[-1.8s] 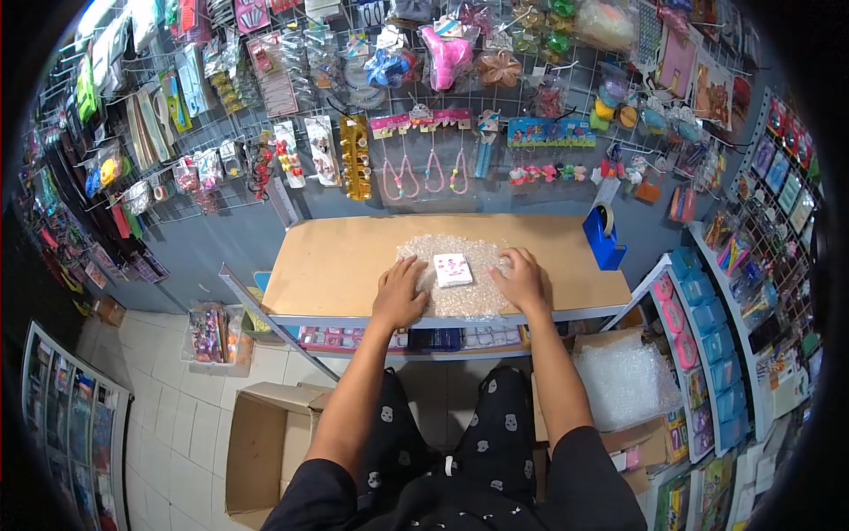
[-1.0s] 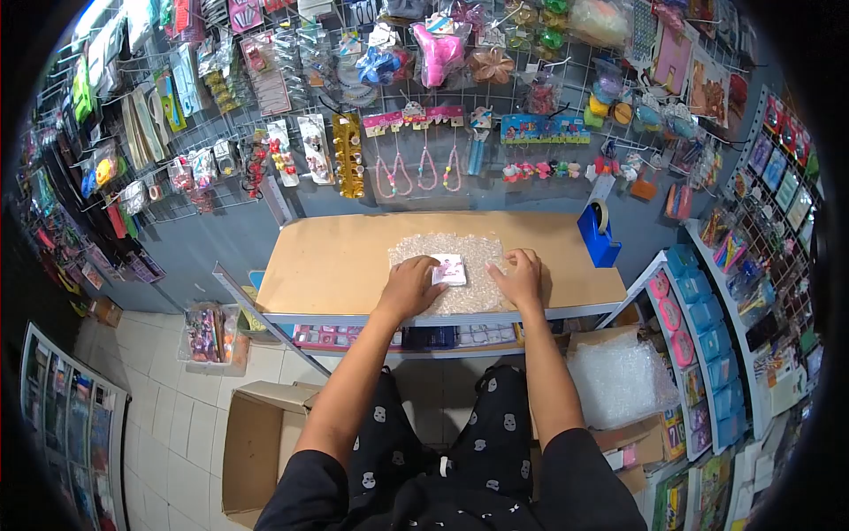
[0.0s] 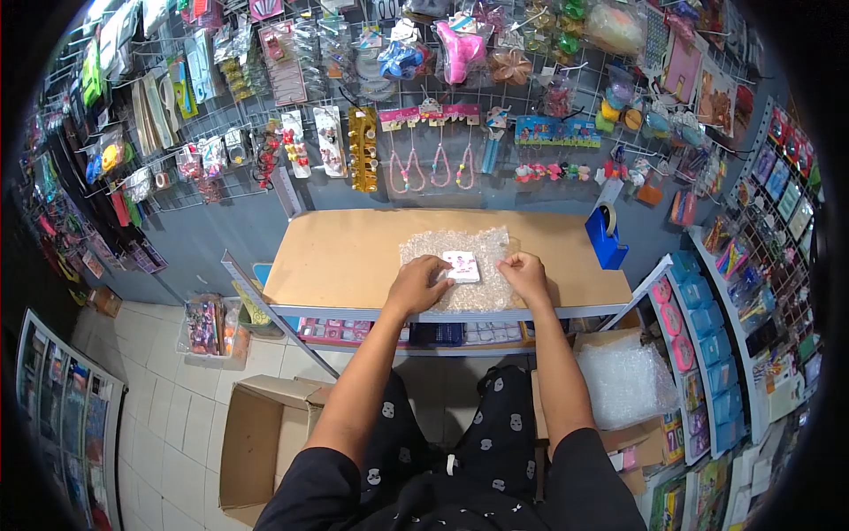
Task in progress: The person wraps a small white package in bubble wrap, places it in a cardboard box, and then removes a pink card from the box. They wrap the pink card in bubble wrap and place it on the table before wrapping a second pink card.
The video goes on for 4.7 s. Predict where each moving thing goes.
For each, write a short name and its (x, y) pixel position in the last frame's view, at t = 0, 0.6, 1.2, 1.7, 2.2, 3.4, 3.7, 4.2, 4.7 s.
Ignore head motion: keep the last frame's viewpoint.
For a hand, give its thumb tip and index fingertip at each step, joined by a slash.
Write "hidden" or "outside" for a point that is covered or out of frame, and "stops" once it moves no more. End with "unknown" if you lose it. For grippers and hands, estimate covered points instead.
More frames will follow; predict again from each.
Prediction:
right hand: (495, 262)/(505, 266) (453, 260)/(462, 263) (461, 275)/(461, 271) (460, 277)/(461, 272) (460, 283)/(458, 275) (478, 272)/(476, 268) (473, 278)/(471, 272) (464, 315)/(467, 297) (464, 312)/(463, 303)

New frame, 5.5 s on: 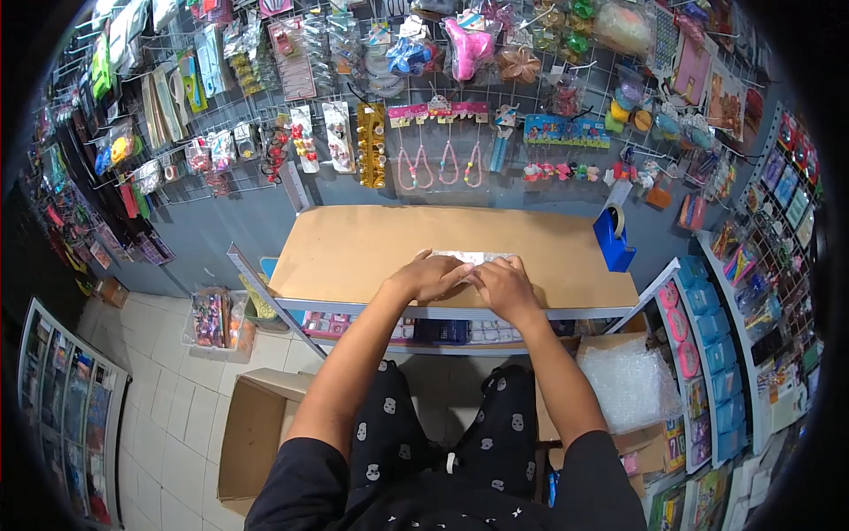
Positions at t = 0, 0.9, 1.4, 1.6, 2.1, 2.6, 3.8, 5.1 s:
left hand: (471, 269)/(463, 277) (456, 291)/(462, 277) (439, 290)/(448, 277) (440, 284)/(447, 274) (441, 262)/(439, 265) (439, 252)/(438, 254) (437, 262)/(431, 246) (465, 281)/(460, 263)
right hand: (473, 281)/(476, 278) (484, 285)/(482, 277) (483, 287)/(484, 278) (482, 276)/(487, 272) (485, 264)/(487, 266) (486, 256)/(491, 262) (489, 262)/(504, 259) (510, 252)/(502, 252)

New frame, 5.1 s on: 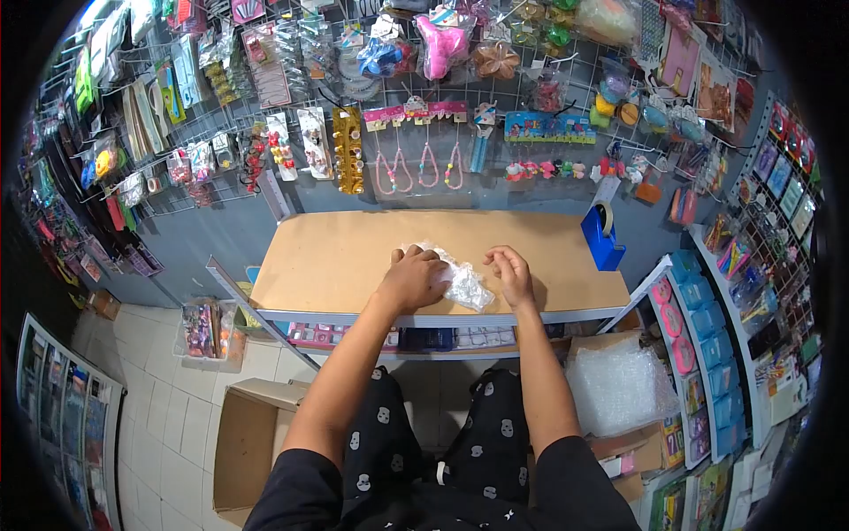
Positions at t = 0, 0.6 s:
right hand: (493, 255)/(485, 255) (475, 287)/(464, 279)

